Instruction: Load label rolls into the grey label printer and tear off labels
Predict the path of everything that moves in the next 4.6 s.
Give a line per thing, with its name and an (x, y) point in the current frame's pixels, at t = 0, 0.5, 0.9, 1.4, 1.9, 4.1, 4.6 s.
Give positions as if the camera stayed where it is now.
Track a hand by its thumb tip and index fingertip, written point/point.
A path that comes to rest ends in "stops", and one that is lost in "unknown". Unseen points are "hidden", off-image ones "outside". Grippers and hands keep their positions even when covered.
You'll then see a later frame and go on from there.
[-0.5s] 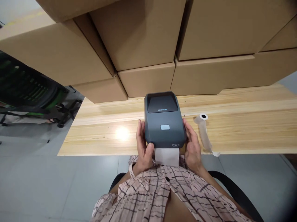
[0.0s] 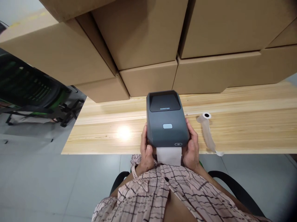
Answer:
grey label printer: (167, 120) (167, 113) (163, 100) (163, 98) (163, 97) (163, 101) (163, 101)
large white label roll: (169, 155) (169, 155) (169, 155) (162, 112) (187, 102) stops
small white label roll: (206, 117) (206, 117) (206, 117) hidden hidden (163, 120) (164, 120)
left hand: (148, 144)/(145, 126) (139, 122)/(139, 112) (151, 123)/(147, 115) (152, 119)/(149, 111) (150, 118)/(155, 113) (154, 117)/(153, 109) unknown

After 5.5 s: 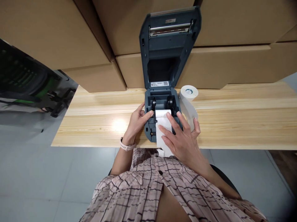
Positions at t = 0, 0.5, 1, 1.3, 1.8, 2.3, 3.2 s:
grey label printer: (162, 93) (163, 93) (167, 106) (164, 115) (165, 114) (163, 113) (165, 104)
small white label roll: (163, 114) (163, 114) (168, 149) (168, 149) (168, 149) (166, 145) (163, 115)
left hand: (154, 111)/(151, 103) (164, 132)/(169, 128) (159, 153)/(166, 152) (145, 133)/(134, 114) (152, 134)/(141, 113) (160, 142)/(166, 144) (148, 111)/(143, 101)
right hand: (163, 134)/(159, 127) (200, 103)/(196, 80) (208, 81)/(177, 71) (179, 131)/(170, 117) (180, 130)/(172, 116) (178, 128)/(167, 120) (197, 89)/(202, 34)

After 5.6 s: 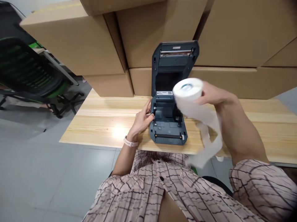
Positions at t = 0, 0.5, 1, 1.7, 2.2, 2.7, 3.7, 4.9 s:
grey label printer: (168, 100) (166, 98) (166, 99) (168, 99) (170, 99) (171, 108) (169, 118) (170, 119)
large white label roll: (188, 95) (165, 113) stops
left hand: (154, 116)/(150, 98) (154, 116)/(150, 99) (154, 115)/(154, 104) (160, 119)/(155, 103) (173, 144)/(175, 128) (154, 146)/(162, 140) (158, 129)/(149, 113) (145, 133)/(147, 136)
right hand: (188, 104)/(177, 93) (162, 121)/(163, 113) (168, 144)/(162, 130) (162, 152)/(158, 136) (201, 103)/(194, 89) (209, 84)/(183, 75) (182, 132)/(186, 114) (185, 141)/(177, 125)

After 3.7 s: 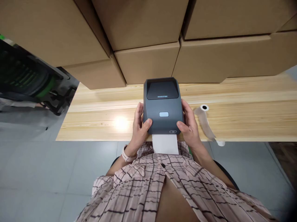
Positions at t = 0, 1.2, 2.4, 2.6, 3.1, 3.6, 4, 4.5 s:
grey label printer: (163, 107) (163, 109) (164, 102) (163, 91) (161, 84) stops
large white label roll: (165, 144) (165, 144) (165, 144) (165, 144) (165, 144) (159, 103) (203, 82) (186, 89)
left hand: (151, 120)/(141, 103) (137, 126)/(141, 128) (138, 103)/(137, 89) (151, 103)/(144, 85) (147, 106)/(146, 94) (147, 106)/(149, 95) stops
right hand: (178, 121)/(181, 100) (180, 131)/(171, 114) (186, 108)/(193, 68) (179, 57)/outside (165, 56)/(169, 28) (159, 108)/(144, 88) (199, 92)/(195, 52) (196, 96)/(196, 74)

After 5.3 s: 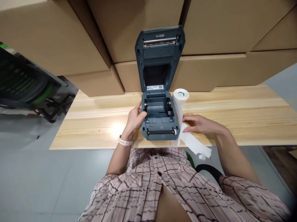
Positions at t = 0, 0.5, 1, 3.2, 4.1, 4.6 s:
grey label printer: (158, 92) (157, 92) (158, 93) hidden (159, 115) (159, 115)
small white label roll: (186, 124) (174, 118) (156, 115) (158, 115) (165, 146) (165, 146)
right hand: (182, 131)/(180, 126) (180, 122)/(168, 114) (157, 118)/(150, 112) unknown

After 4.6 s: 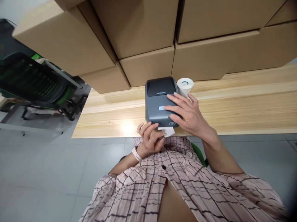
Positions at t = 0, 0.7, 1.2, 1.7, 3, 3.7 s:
grey label printer: (161, 103) (163, 97) (161, 83) stops
large white label roll: (185, 86) (185, 86) (185, 86) (185, 86) (162, 96) (158, 95)
small white label roll: (167, 131) (158, 99) (161, 102) (179, 100) (198, 101) (198, 101)
left hand: (160, 136)/(161, 132) (145, 95)/(142, 89) (155, 100)/(147, 87) (150, 101)/(143, 87) (150, 102)/(143, 86) (150, 102)/(146, 87)
right hand: (170, 114)/(163, 109) (174, 103)/(174, 56) (157, 89)/(156, 90) (182, 105)/(168, 95) (164, 104)/(159, 94) (162, 124)/(153, 109)

